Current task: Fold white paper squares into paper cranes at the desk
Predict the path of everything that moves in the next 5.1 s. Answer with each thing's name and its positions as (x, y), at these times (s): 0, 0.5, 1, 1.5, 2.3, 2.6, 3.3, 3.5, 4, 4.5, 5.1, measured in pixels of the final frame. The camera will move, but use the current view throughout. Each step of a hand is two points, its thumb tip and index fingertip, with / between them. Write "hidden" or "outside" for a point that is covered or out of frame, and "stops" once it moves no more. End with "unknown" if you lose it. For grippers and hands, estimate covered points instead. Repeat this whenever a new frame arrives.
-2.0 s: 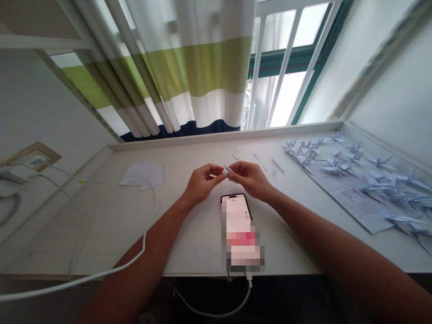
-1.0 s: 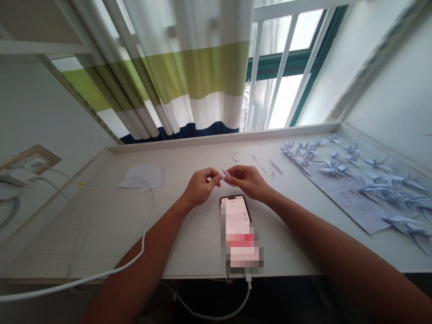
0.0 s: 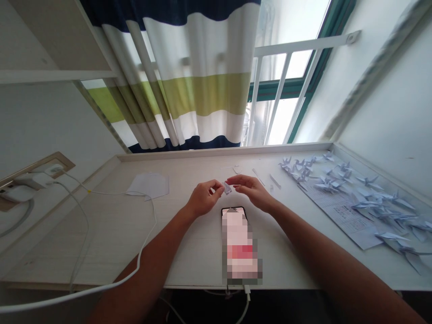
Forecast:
white paper crane: (227, 188) (246, 171) (277, 157) (283, 161) stops
white paper square: (149, 184) (149, 184) (149, 184) (149, 184) (138, 186) (136, 185) (165, 159) (209, 153) (241, 171) (237, 172) (241, 184)
left hand: (224, 188)/(225, 190) (245, 171)/(244, 175) (277, 156)/(275, 160) (264, 154)/(264, 152) (143, 197)/(146, 192) (140, 198)/(141, 191) (152, 160)/(157, 162) (195, 154)/(193, 154) (232, 173)/(231, 167) (227, 177)/(224, 169) (235, 179)/(232, 179)
right hand: (233, 188)/(227, 182) (250, 171)/(248, 170) (283, 157)/(280, 159) (288, 156)/(282, 154) (151, 196)/(147, 183) (149, 192)/(150, 195) (171, 151)/(175, 158) (219, 146)/(219, 151) (253, 169)/(248, 165) (252, 172)/(248, 167) (243, 186)/(241, 181)

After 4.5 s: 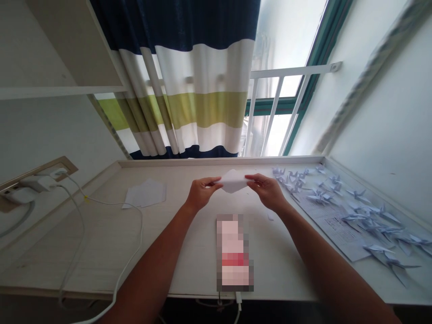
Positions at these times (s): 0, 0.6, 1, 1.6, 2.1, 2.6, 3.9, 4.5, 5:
white paper square: (233, 181) (236, 193) (234, 195) (240, 205) (241, 204) (241, 204) (237, 201) (235, 200) (235, 197)
left hand: (223, 185)/(221, 177) (230, 187)/(228, 187) (231, 185)/(231, 186) (241, 197)/(240, 196) (242, 198)/(241, 199) (242, 198)/(242, 199) (241, 193)/(237, 193) (238, 191)/(236, 193) (236, 188)/(234, 190)
right hand: (246, 182)/(243, 177) (238, 194)/(236, 190) (235, 193)/(231, 195) (239, 186)/(239, 188) (240, 187)/(240, 188) (241, 186)/(241, 188) (238, 187)/(238, 195) (236, 188)/(236, 194) (235, 188)/(237, 198)

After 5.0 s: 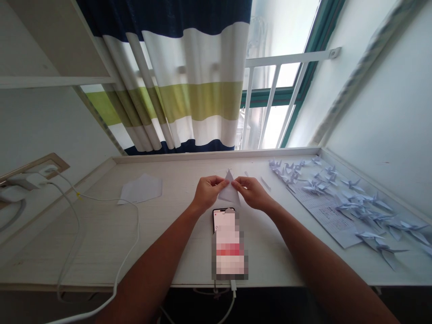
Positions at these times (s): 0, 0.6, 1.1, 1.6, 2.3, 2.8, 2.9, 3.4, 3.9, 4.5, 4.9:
white paper square: (229, 190) (226, 188) (219, 181) (219, 177) (220, 181) (222, 177) (223, 177) (224, 183) (229, 181) (229, 186) (229, 187)
left hand: (230, 181)/(229, 183) (226, 178)/(226, 179) (217, 171)/(216, 173) (214, 168)/(213, 170) (214, 171)/(214, 175) (215, 173)/(215, 174) (215, 174)/(215, 175) (217, 182)/(218, 175) (226, 178)/(225, 180) (226, 190)/(229, 186) (225, 190)/(230, 189)
right hand: (230, 181)/(232, 191) (229, 185)/(232, 194) (231, 188)/(233, 195) (236, 180)/(237, 189) (233, 182)/(234, 192) (236, 178)/(237, 180) (239, 176)/(239, 178) (235, 192)/(231, 187) (237, 167)/(237, 172) (235, 185)/(232, 185) (235, 191)/(230, 191)

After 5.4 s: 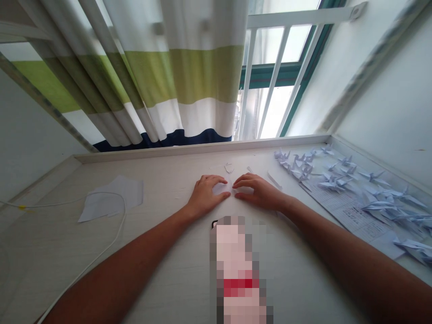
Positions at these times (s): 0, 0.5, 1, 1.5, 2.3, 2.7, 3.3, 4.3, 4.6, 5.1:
left hand: (228, 192)/(228, 183) (229, 192)/(232, 186) (230, 192)/(232, 188) (230, 193)/(233, 192) (229, 202)/(234, 199) (229, 202)/(234, 199) (228, 201)/(234, 199) (224, 190)/(226, 192) (223, 188)/(225, 191) (225, 191)/(227, 185)

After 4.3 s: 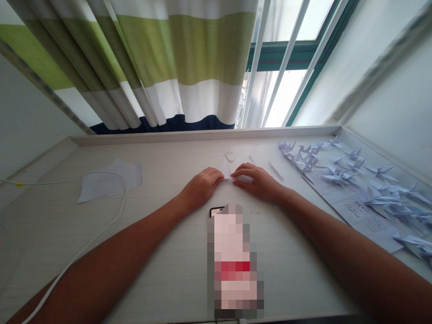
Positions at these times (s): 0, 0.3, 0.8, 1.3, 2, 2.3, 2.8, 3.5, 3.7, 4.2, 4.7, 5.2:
left hand: (224, 178)/(226, 181) (223, 176)/(225, 179) (225, 179)/(227, 174) (225, 179)/(228, 176) (224, 180)/(230, 178) (224, 180)/(230, 178) (226, 184)/(227, 184) (225, 190)/(228, 189) stops
right hand: (235, 181)/(230, 179) (235, 178)/(232, 181) (235, 177)/(232, 178) (233, 178)/(230, 179) (232, 179)/(230, 182) (232, 179)/(229, 182) (233, 182)/(230, 186) (231, 185)/(230, 188) (230, 185)/(230, 188) (232, 181)/(230, 184) (228, 182)/(231, 186) (231, 179)/(231, 182)

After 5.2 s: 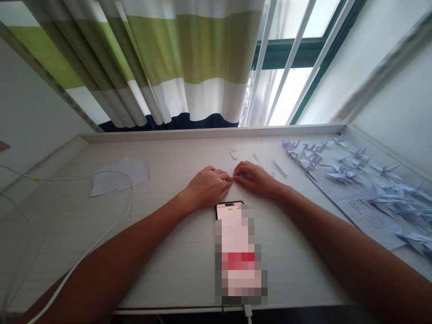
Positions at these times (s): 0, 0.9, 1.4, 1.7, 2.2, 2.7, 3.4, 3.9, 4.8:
left hand: (230, 185)/(230, 185) (230, 185)/(234, 184) (230, 185)/(231, 184) (232, 182)/(234, 181) (231, 184)/(232, 183) (231, 184)/(235, 177) (231, 182)/(235, 180) (230, 183)/(235, 172) (231, 183)/(234, 175)

